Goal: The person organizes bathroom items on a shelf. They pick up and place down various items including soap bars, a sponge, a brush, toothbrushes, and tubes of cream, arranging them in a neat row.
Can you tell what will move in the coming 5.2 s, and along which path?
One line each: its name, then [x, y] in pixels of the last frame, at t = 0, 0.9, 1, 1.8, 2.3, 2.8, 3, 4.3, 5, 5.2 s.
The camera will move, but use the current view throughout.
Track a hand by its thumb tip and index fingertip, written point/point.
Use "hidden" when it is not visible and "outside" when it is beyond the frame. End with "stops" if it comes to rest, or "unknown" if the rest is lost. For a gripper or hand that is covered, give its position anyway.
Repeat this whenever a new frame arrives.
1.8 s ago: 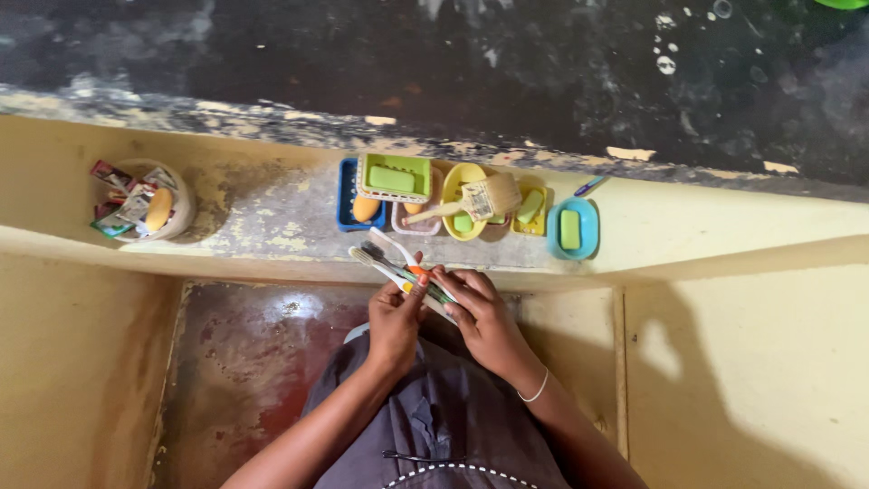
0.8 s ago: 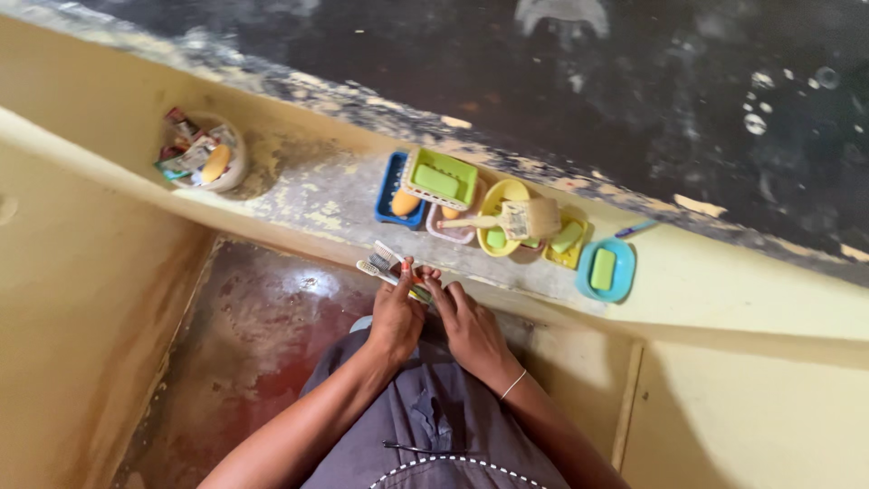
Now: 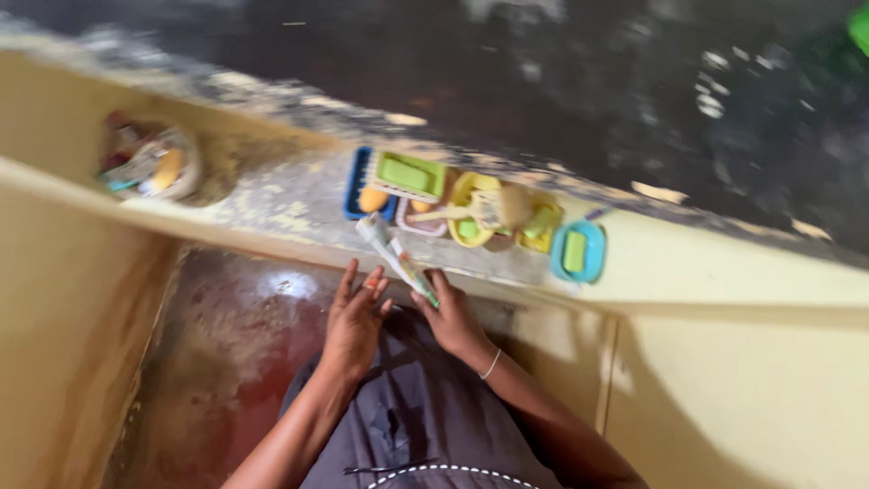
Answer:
bunch of white, orange and yellow toothbrushes: [399, 258] [604, 260] [604, 262] [606, 271] [600, 278] [583, 317] [591, 289] [604, 266] [609, 269] [603, 256]
green toothbrush with grey head: [405, 268] hidden hidden hidden hidden hidden hidden [576, 275] [579, 270] [571, 268]
left hand: [368, 286]/[357, 260] [398, 289]/[397, 275] [394, 290]/[393, 277] [393, 297]/[393, 284] [395, 301]/[395, 289] [400, 326]/[400, 313] [405, 303]/[405, 302] [389, 292]/[390, 279] [389, 295]/[391, 279] [403, 295]/[406, 281]
right hand: [413, 293]/[422, 276] [583, 269]/[592, 274] [584, 271]/[595, 272] [582, 290]/[604, 287] [569, 304]/[590, 291] [561, 342]/[590, 333] [564, 317]/[581, 293] [589, 286]/[601, 285] [573, 303]/[576, 294] [563, 299]/[566, 297]

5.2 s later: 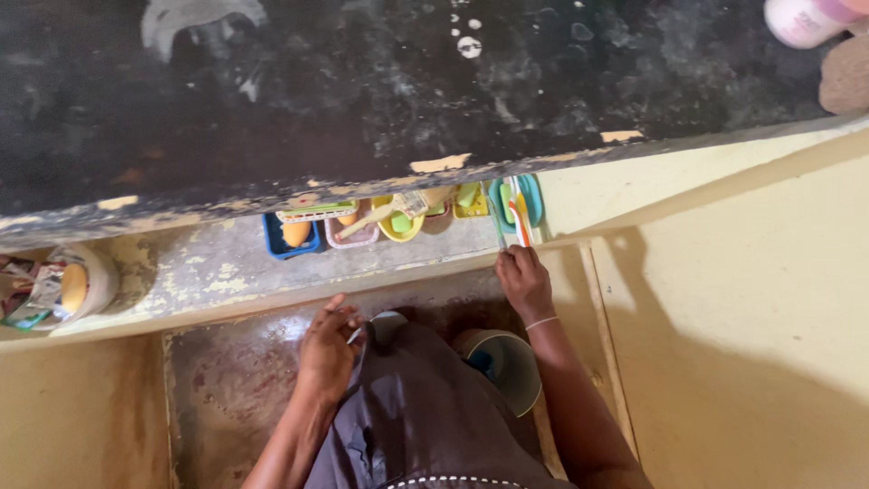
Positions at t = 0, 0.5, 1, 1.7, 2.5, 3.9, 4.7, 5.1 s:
green toothbrush with grey head: [498, 224] [388, 251] [412, 271] [436, 309] [452, 338] [436, 300] [536, 181] hidden
left hand: [342, 312]/[343, 296] [402, 273]/[402, 252] [412, 297]/[420, 277] [426, 340]/[438, 327] [440, 369]/[460, 354] [428, 332]/[437, 311] [398, 322]/[404, 305] [397, 323]/[403, 307]
right hand: [502, 257]/[503, 255] [433, 312]/[428, 306] [425, 266]/[438, 235] [458, 261]/[455, 244] [485, 274]/[479, 271] [428, 305]/[426, 292] [518, 197]/[528, 190] [520, 190]/[525, 181]

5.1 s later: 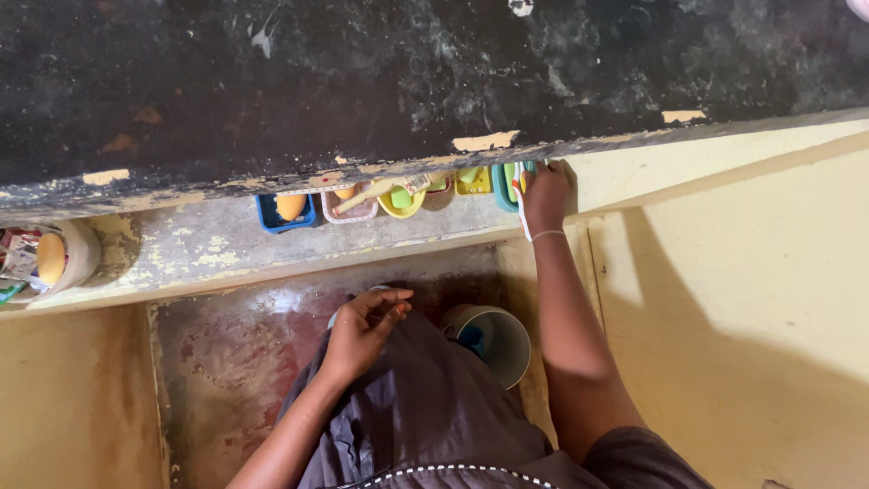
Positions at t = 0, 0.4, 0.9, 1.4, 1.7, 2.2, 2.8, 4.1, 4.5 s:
bunch of white, orange and yellow toothbrushes: [521, 198] [526, 196] [523, 182] [520, 191] [512, 196] [520, 198] [501, 277] [501, 319] [501, 319]
left hand: [401, 310]/[407, 294] [405, 309]/[412, 291] [411, 309]/[417, 290] [407, 314]/[412, 298] [401, 312]/[410, 296] [394, 321]/[405, 302] [315, 356]/[314, 362] outside outside
right hand: [526, 174]/[532, 166] [517, 228]/[522, 215] [522, 209]/[522, 199] [523, 210]/[523, 209] [515, 217]/[522, 209] [516, 216]/[525, 209] [505, 276]/[511, 273] outside outside

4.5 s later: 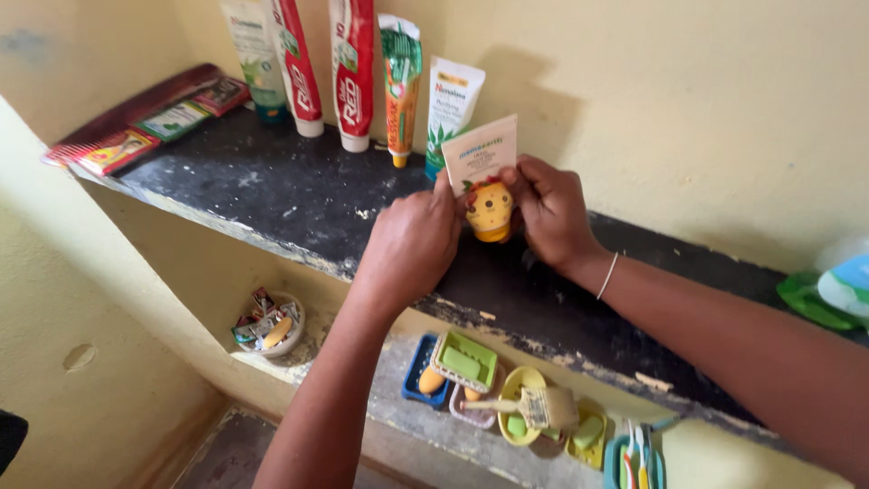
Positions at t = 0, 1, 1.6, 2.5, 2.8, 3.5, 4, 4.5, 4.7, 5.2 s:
white and yellow Mamaearth tube: [485, 179] [510, 152] [537, 149] [504, 176] [506, 181] [509, 187] [511, 194] stops
left hand: [462, 206]/[448, 184] [509, 219]/[451, 117] [487, 231]/[484, 185] [519, 267]/[462, 184] [510, 262]/[458, 237] [508, 265]/[456, 236] [507, 271]/[465, 234] [506, 270]/[475, 228] [506, 273]/[481, 224] [507, 269]/[467, 230]
right hand: [502, 169]/[495, 173] [528, 168]/[521, 145] [547, 168]/[535, 149] [527, 191]/[505, 175] [490, 216]/[488, 195] [556, 168]/[515, 191] [486, 217]/[488, 203] [503, 204]/[504, 199] [553, 167]/[532, 209] [494, 197]/[495, 191]

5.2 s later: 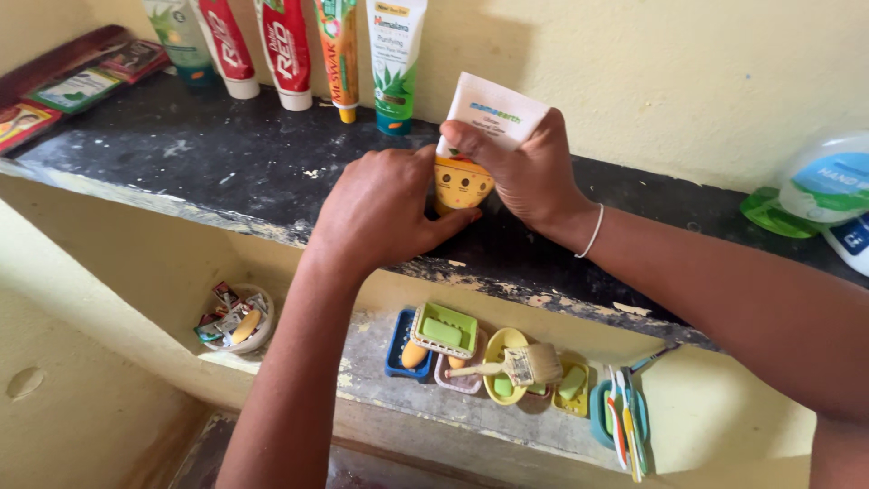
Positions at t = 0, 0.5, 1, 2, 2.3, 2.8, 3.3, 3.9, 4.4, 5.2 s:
white and yellow Mamaearth tube: [478, 147] [467, 142] [470, 117] [515, 102] stops
white and green Himalaya Purifying tube: [395, 61] [395, 61] [395, 61] [395, 61] [395, 61] [398, 55] [417, 66] [434, 76] [446, 84] [478, 146]
left hand: [473, 214]/[427, 178] [470, 209]/[425, 180] [466, 191]/[415, 159] [364, 91]/[352, 23] [404, 125]/[376, 59] [418, 133]/[350, 47] [424, 137]/[370, 63] [428, 145]/[398, 98] [435, 156]/[407, 110] [462, 227]/[442, 186]
right hand: [450, 135]/[452, 131] [441, 158]/[438, 130] [465, 123]/[447, 122] [524, 59]/[512, 62] [513, 74]/[532, 31] [514, 74]/[549, 27] [556, 54]/[555, 24] [508, 127]/[511, 70] [520, 107]/[597, 18] [450, 182]/[508, 73]

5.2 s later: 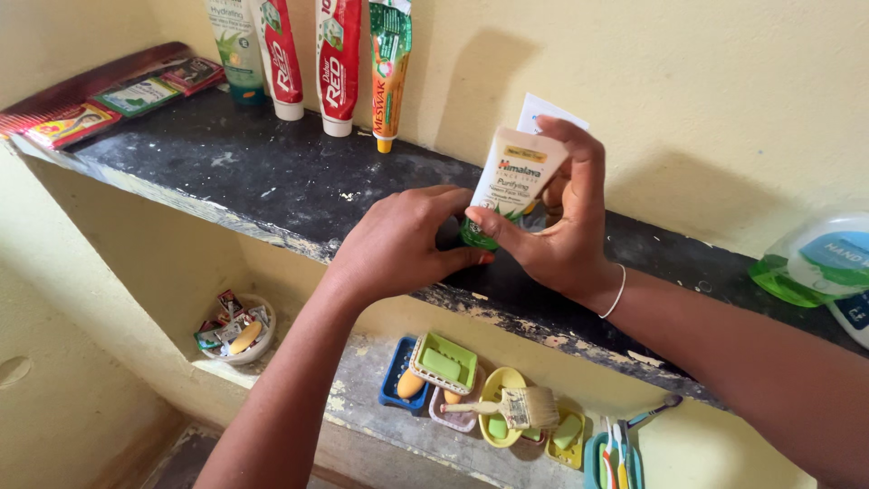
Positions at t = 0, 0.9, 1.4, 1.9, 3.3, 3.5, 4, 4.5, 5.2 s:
white and green Himalaya Purifying tube: [509, 187] [503, 182] [501, 182] [498, 186] [665, 165] [653, 185] stops
left hand: [484, 258]/[470, 220] [481, 256]/[467, 223] [481, 254]/[465, 217] [481, 247]/[467, 207] [462, 248]/[470, 219] [465, 249]/[473, 220] [464, 243]/[470, 219] stops
right hand: [478, 216]/[543, 129] [470, 230]/[557, 106] [508, 195]/[549, 122] [537, 189]/[535, 130] [684, 137]/[697, 106] [666, 164]/[678, 134] [666, 166]/[680, 139] [661, 148]/[683, 129] [647, 138]/[657, 131]

